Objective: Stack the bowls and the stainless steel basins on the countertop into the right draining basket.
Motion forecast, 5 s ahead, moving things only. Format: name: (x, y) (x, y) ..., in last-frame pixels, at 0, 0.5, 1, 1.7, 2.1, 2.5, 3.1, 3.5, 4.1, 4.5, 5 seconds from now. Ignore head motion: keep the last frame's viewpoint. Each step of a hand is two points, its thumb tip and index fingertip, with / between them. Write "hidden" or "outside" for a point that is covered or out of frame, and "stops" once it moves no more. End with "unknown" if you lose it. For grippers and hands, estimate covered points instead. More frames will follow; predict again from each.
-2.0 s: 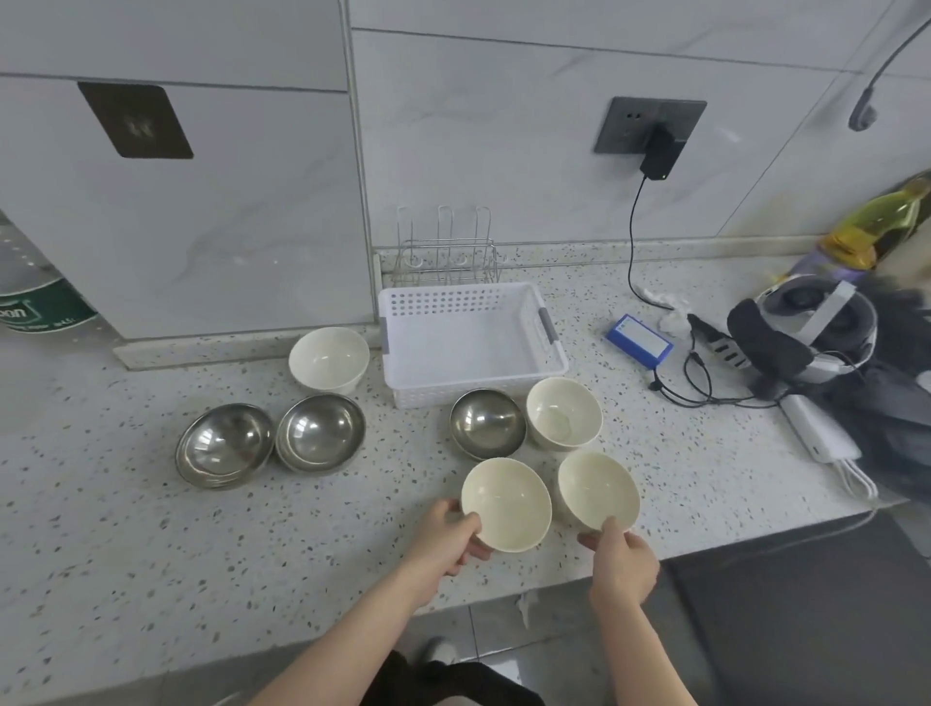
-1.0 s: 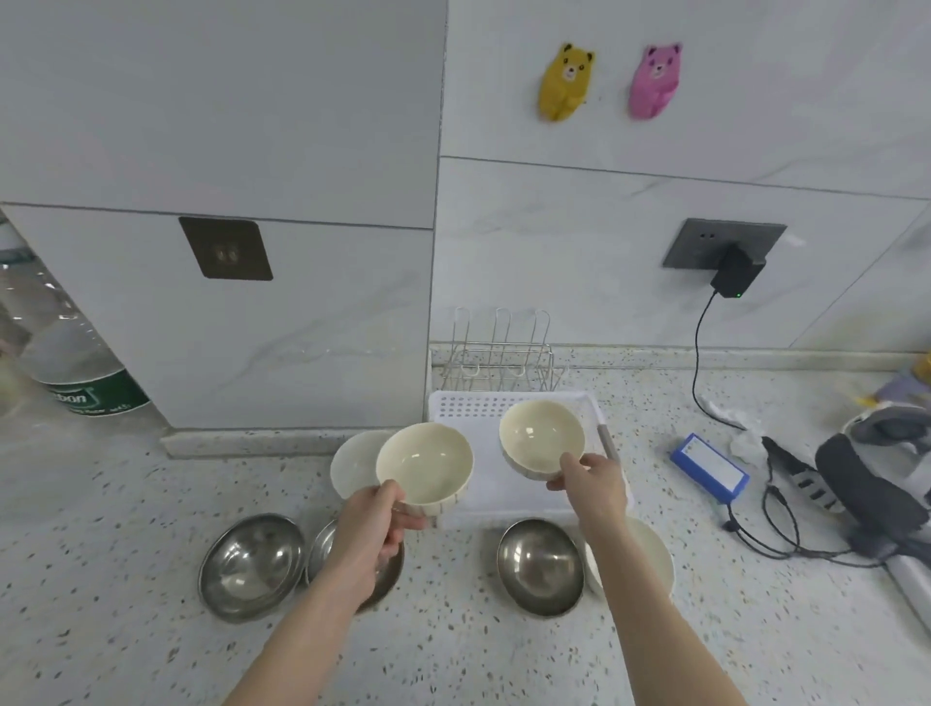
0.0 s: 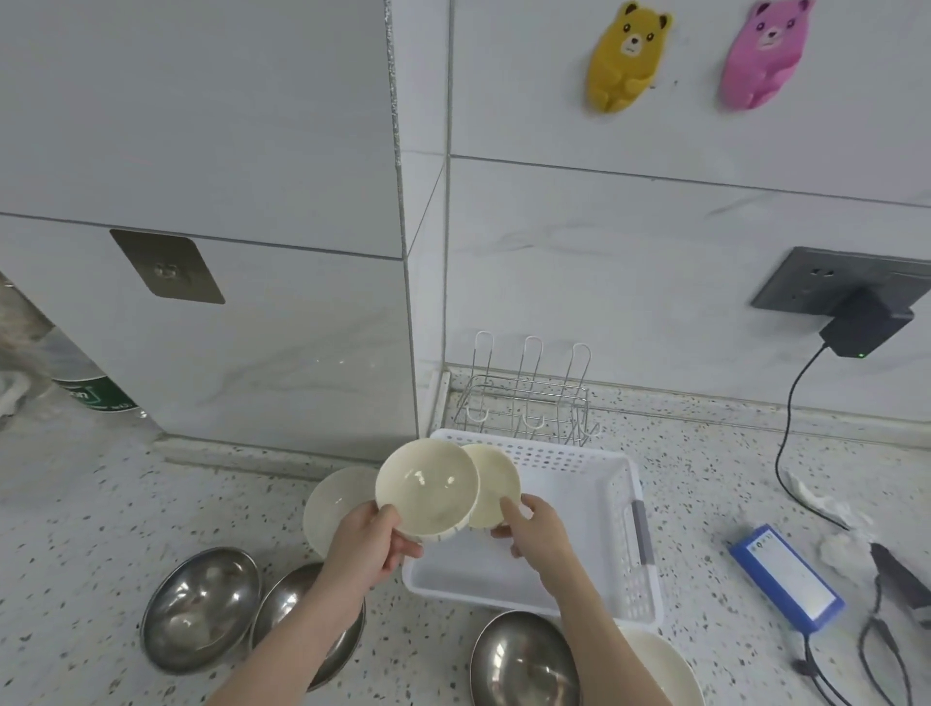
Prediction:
cream ceramic bowl: (428, 488) (484, 477) stops
cream ceramic bowl: (495, 485) (485, 502) (474, 522) stops
white ceramic bowl: (336, 508) (336, 508) (336, 508) (336, 508) (336, 508) (336, 508) (336, 508) (336, 508) (343, 488) (351, 526) (415, 534)
white ceramic bowl: (666, 670) (666, 670) (666, 670) (666, 670) (666, 670) (666, 670) (666, 670) (666, 670) (647, 691) outside (720, 678)
left hand: (391, 519)/(409, 512) (447, 493)/(458, 498) (453, 494)/(448, 458) (453, 489)/(447, 448) (450, 490)/(443, 446) (450, 486)/(443, 447) (314, 515)/(297, 499) (314, 533)/(316, 541) (305, 520)/(315, 518) (307, 562)/(318, 565) (367, 573)/(381, 563)
right hand: (508, 499)/(515, 498) (521, 497)/(512, 483) (517, 493)/(509, 490) (515, 496)/(507, 494) (509, 495)/(499, 501) (508, 489)/(496, 500) (542, 584)/(537, 575) outside/(577, 694) outside outside outside

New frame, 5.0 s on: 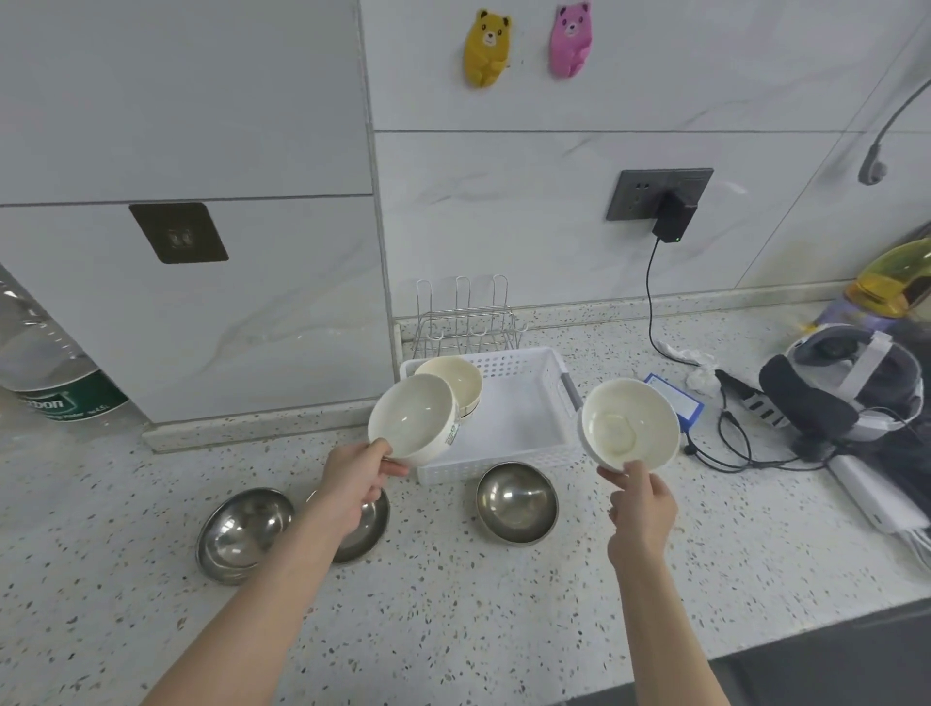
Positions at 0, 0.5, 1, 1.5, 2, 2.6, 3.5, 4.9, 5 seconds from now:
white ceramic bowl: (413, 419) (451, 397) (459, 386) (469, 386) (498, 388) (532, 380) (522, 373) stops
white ceramic bowl: (628, 425) (544, 394) (506, 393) (510, 391) (515, 409) stops
left hand: (384, 454)/(392, 448) (437, 436)/(447, 434) (442, 422)/(454, 421) (454, 420)/(464, 420) (474, 415)/(481, 413) (503, 388)/(507, 399) (506, 388)/(497, 404) (433, 513)/(444, 527) (417, 536)/(432, 554)
right hand: (624, 468)/(619, 472) (579, 403)/(584, 398) (538, 402)/(540, 400) (535, 401)/(533, 408) (554, 370)/(547, 387) (559, 389)/(557, 408) (546, 382)/(541, 397) (549, 475)/(547, 459) (548, 491)/(552, 472)

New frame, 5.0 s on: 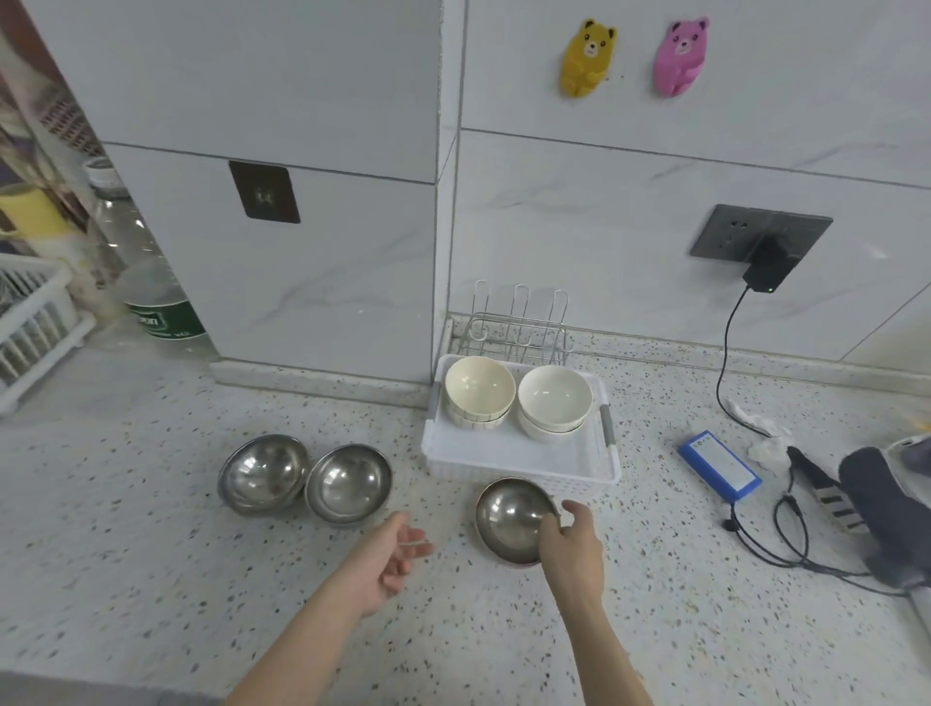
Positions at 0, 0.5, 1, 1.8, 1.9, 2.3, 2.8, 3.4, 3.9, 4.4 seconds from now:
stainless steel basin: (515, 520) (515, 520) (517, 523) (536, 494) (554, 475) (588, 449) (572, 445) (557, 452) (572, 456) (572, 456)
stainless steel basin: (349, 483) (349, 483) (369, 488) (412, 431) (418, 427) (445, 428) (458, 425) (450, 430) (459, 426) (468, 423)
left hand: (412, 521)/(423, 543) (347, 517)/(348, 522) (351, 532)/(355, 524) (382, 462)/(393, 460) (386, 454)/(398, 457) (409, 438)/(418, 453) (425, 430)/(430, 448) (414, 435)/(419, 453) (423, 430)/(428, 446) (434, 424)/(439, 445)
right hand: (552, 517)/(562, 500) (532, 553)/(563, 560) (525, 568)/(541, 555) (556, 535)/(578, 509) (573, 515)/(604, 481) (629, 455)/(621, 452) (611, 427)/(602, 435) (584, 445)/(611, 400) (569, 411)/(571, 396) (500, 438)/(501, 418)

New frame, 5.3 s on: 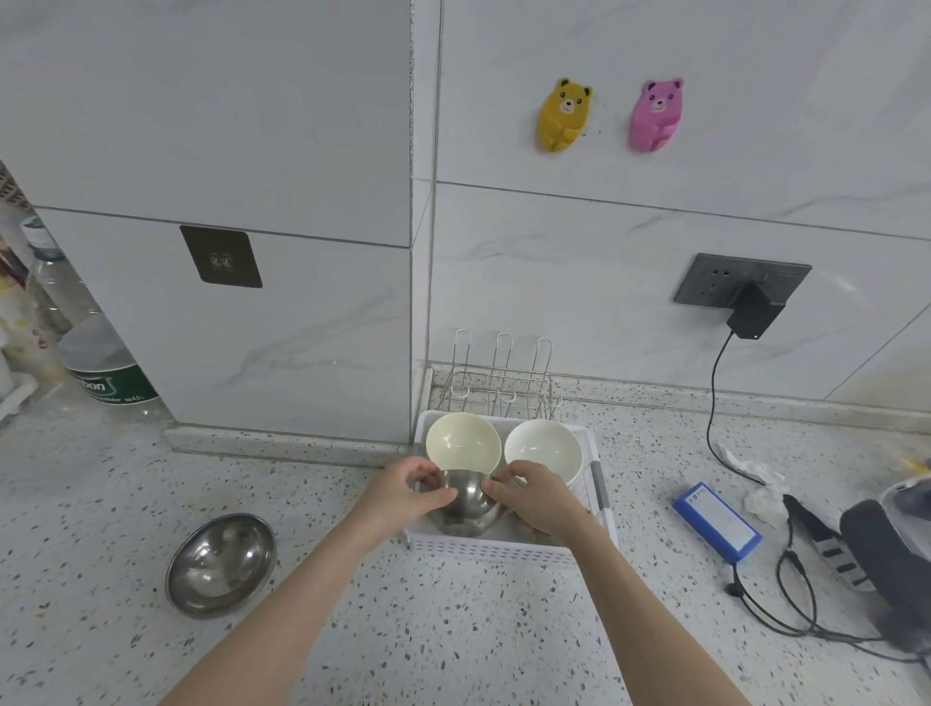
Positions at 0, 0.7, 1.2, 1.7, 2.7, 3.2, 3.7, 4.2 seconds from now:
stainless steel basin: (221, 563) (221, 563) (221, 563) (221, 563) (328, 536) (440, 481) (468, 461) (461, 477)
left hand: (457, 492)/(446, 470) (441, 508)/(436, 488) (352, 507)/(358, 500) (187, 583)/(152, 566) (298, 540)/(305, 558) (403, 441)/(410, 451) (448, 427)/(445, 445) (447, 467)/(443, 463)
right hand: (482, 479)/(496, 488) (462, 503)/(484, 504) (470, 505)/(480, 489) (312, 580)/(327, 553) (342, 560)/(354, 520) (466, 479)/(473, 471) (496, 428)/(498, 452) (482, 460)/(492, 473)

